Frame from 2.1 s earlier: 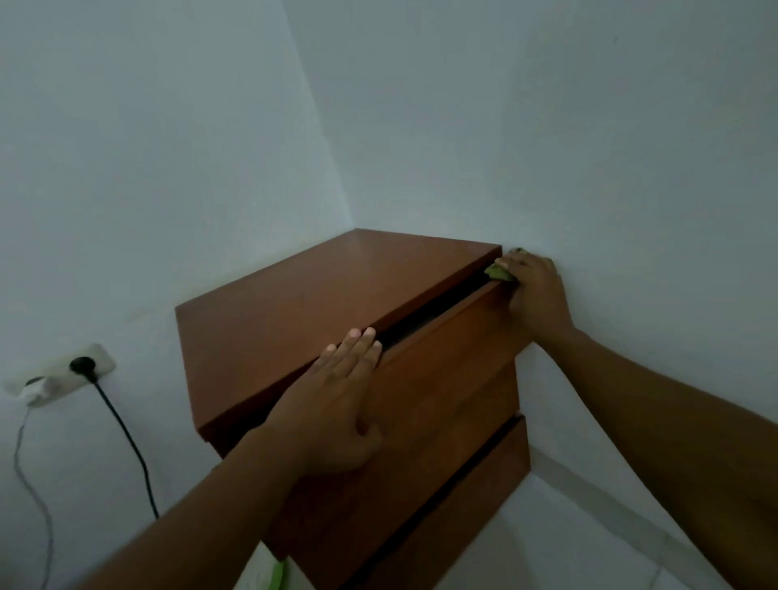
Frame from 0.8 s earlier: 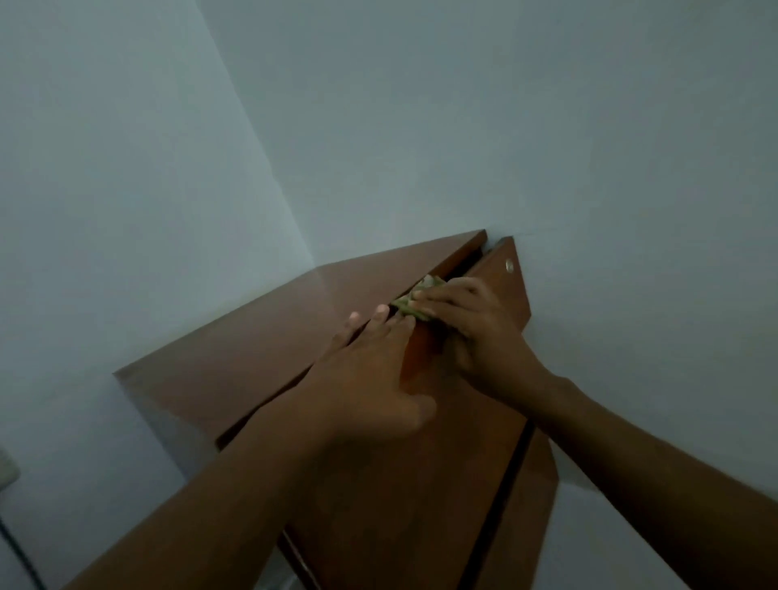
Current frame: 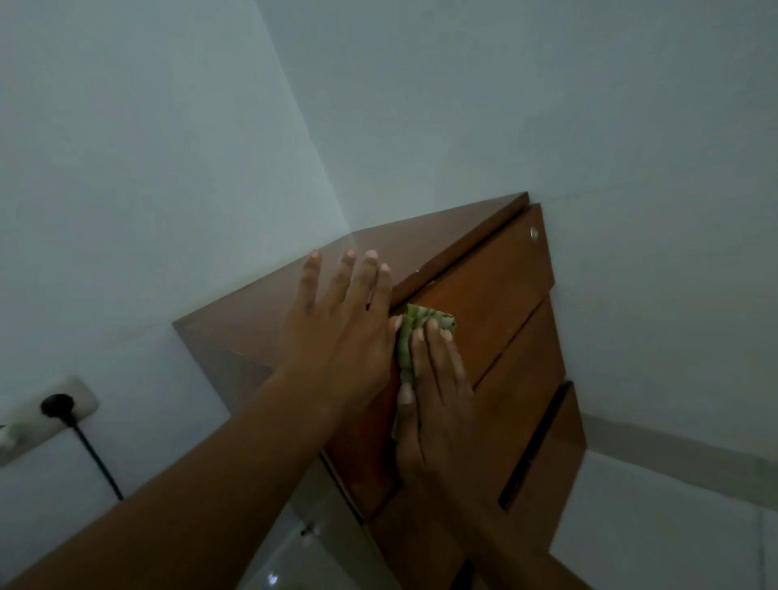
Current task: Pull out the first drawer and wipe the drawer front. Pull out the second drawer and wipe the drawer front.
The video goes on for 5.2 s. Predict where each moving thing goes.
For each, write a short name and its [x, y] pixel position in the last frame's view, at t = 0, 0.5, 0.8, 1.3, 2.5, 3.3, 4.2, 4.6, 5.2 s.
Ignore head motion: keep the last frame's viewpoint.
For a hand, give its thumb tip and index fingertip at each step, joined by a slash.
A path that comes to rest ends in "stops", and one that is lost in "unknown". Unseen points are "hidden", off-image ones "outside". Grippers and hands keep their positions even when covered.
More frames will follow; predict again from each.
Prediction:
green checked cloth: [417, 331] [480, 280] [393, 300] [430, 252] [482, 289] [394, 312] [498, 303] [522, 303] [522, 458]
wooden drawer with a lock: [440, 337] [420, 342] stops
left hand: [399, 308]/[384, 254] [381, 315]/[370, 264] [386, 319]/[370, 270] [382, 320]/[367, 266] [328, 368]/[319, 308] [329, 364]/[315, 303] [450, 376]/[459, 318] [445, 373]/[455, 316] [447, 515]/[423, 452]
right hand: [407, 381]/[420, 329] [488, 301]/[495, 268] [398, 326]/[397, 285] [448, 268]/[433, 229] [479, 302]/[496, 276] [411, 331]/[408, 285] [506, 310]/[513, 281] [522, 320]/[522, 297] [528, 431]/[504, 428]

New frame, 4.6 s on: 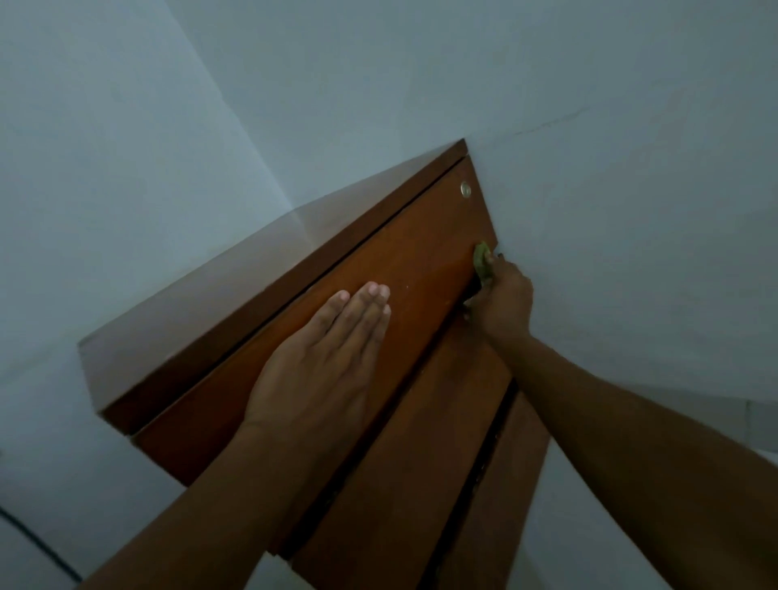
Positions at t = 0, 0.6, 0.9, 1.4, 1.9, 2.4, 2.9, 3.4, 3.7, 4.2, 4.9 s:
green checked cloth: [483, 265] [495, 447] [494, 461] [497, 451] [502, 449] [452, 414] [452, 423] [487, 356] [526, 291] [527, 278] [568, 337]
plain wooden drawer: [407, 450] [407, 450] [407, 450] [432, 435] [440, 433] [501, 482] [491, 499] [498, 465] [501, 454] [509, 427] [504, 447]
left hand: [384, 368]/[389, 296] [408, 537]/[375, 463] [412, 516]/[351, 457] [408, 510]/[347, 450] [411, 504]/[340, 436] [409, 552]/[336, 494] [420, 570]/[345, 482] [471, 481]/[427, 391] [490, 438]/[460, 357] [522, 403]/[496, 321] [498, 407]/[477, 344]
right hand: [485, 285]/[483, 259] [499, 415]/[472, 415] [487, 429]/[468, 430] [493, 417]/[472, 420] [497, 416]/[474, 417] [453, 400]/[430, 348] [489, 423]/[449, 410] [527, 359]/[485, 343] [558, 301]/[528, 281] [557, 283]/[527, 268] [588, 330]/[573, 302]

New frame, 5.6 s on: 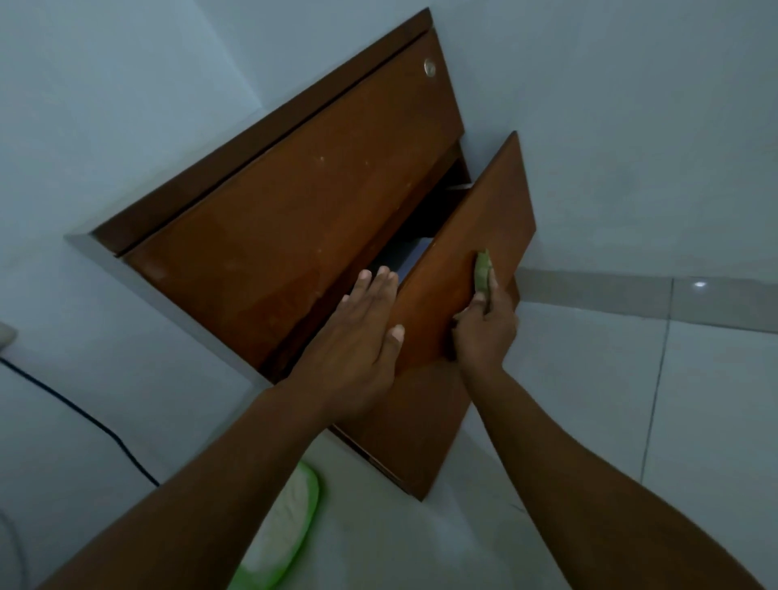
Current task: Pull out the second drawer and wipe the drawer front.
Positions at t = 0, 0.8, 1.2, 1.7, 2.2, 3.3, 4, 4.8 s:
green checked cloth: [481, 279] [443, 341] [452, 298] [495, 312] [498, 236] [482, 252] [496, 327] [468, 369]
plain wooden drawer: [440, 286] [437, 292] [432, 297] [434, 293] [431, 288] [430, 292] [429, 300] [386, 304]
left hand: [400, 326]/[393, 271] [409, 321]/[399, 264] [433, 290]/[419, 238] [438, 282]/[422, 229] [457, 244]/[439, 198] [451, 252]/[435, 202] [440, 286]/[432, 225] [371, 419]/[359, 367]
right hand: [487, 288]/[496, 264] [460, 349]/[470, 314] [458, 304]/[479, 271] [507, 320]/[515, 300] [500, 240]/[510, 227] [503, 244]/[502, 225] [500, 326]/[505, 305] [485, 333]/[449, 336]

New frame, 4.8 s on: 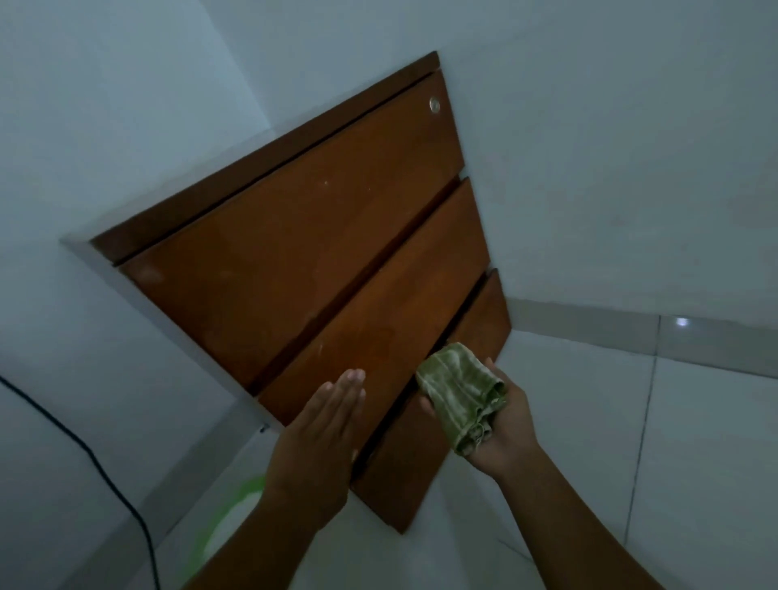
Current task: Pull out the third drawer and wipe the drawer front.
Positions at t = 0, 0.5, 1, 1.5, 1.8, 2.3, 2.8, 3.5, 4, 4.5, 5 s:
green checked cloth: [461, 395] [474, 454] [469, 413] [390, 486] [440, 398] [453, 379] [486, 302] [476, 315] [496, 377] [427, 432] [475, 385]
plain wooden drawer: [432, 411] [437, 394] [449, 408] [447, 410] [447, 409] [451, 403] [462, 379] [459, 379] [457, 396] [454, 401] [449, 398]
left hand: [360, 443]/[351, 388] [425, 458]/[388, 416] [425, 462]/[406, 429] [407, 545]/[369, 485] [430, 519]/[397, 447] [436, 445]/[425, 387] [452, 431]/[438, 367] [453, 429]/[438, 366] [435, 439]/[426, 388] [392, 518]/[401, 447] [401, 520]/[403, 445]
right hand: [479, 360]/[443, 361] [476, 437]/[460, 427] [479, 410]/[464, 387] [389, 472]/[377, 462] [440, 393]/[428, 390] [453, 367]/[440, 360] [492, 289]/[483, 290] [479, 309]/[472, 307] [519, 355]/[502, 362] [416, 461]/[433, 426] [476, 394]/[482, 377]

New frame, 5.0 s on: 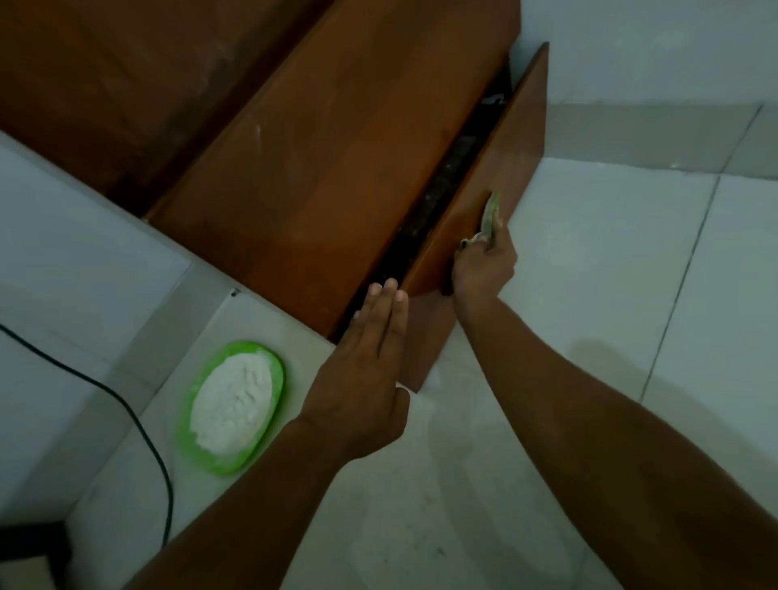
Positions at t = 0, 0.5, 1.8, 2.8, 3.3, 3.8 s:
green checked cloth: [487, 221] [472, 202] [518, 120] [468, 289] [415, 326] [458, 315]
left hand: [399, 379]/[398, 294] [462, 255]/[450, 189] [519, 184]/[497, 132] [466, 220]/[442, 182] [413, 320]/[390, 263] [419, 315]/[394, 257]
right hand: [488, 232]/[495, 212] [452, 243]/[480, 206] [518, 134]/[531, 108] [473, 298]/[475, 272] [379, 373]/[399, 337] [458, 307]/[449, 311]

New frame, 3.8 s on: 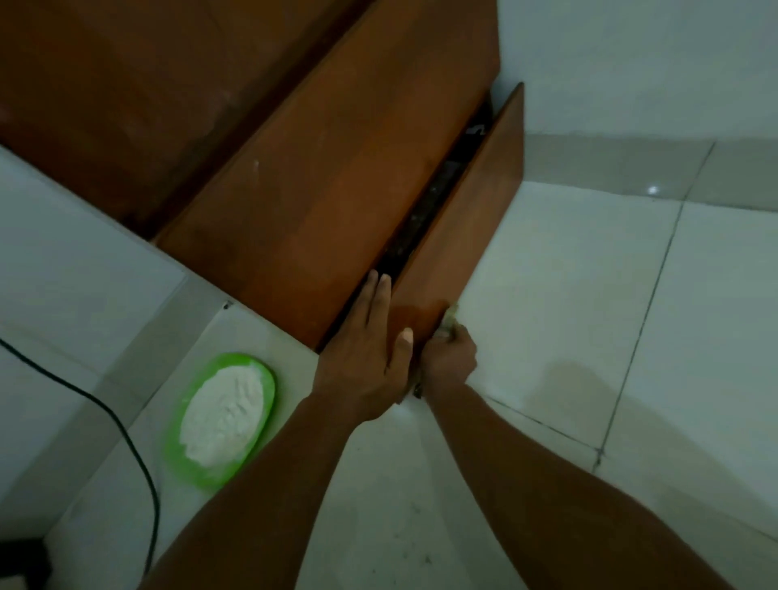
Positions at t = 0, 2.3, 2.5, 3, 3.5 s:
plain wooden drawer: [450, 249] [430, 235] stops

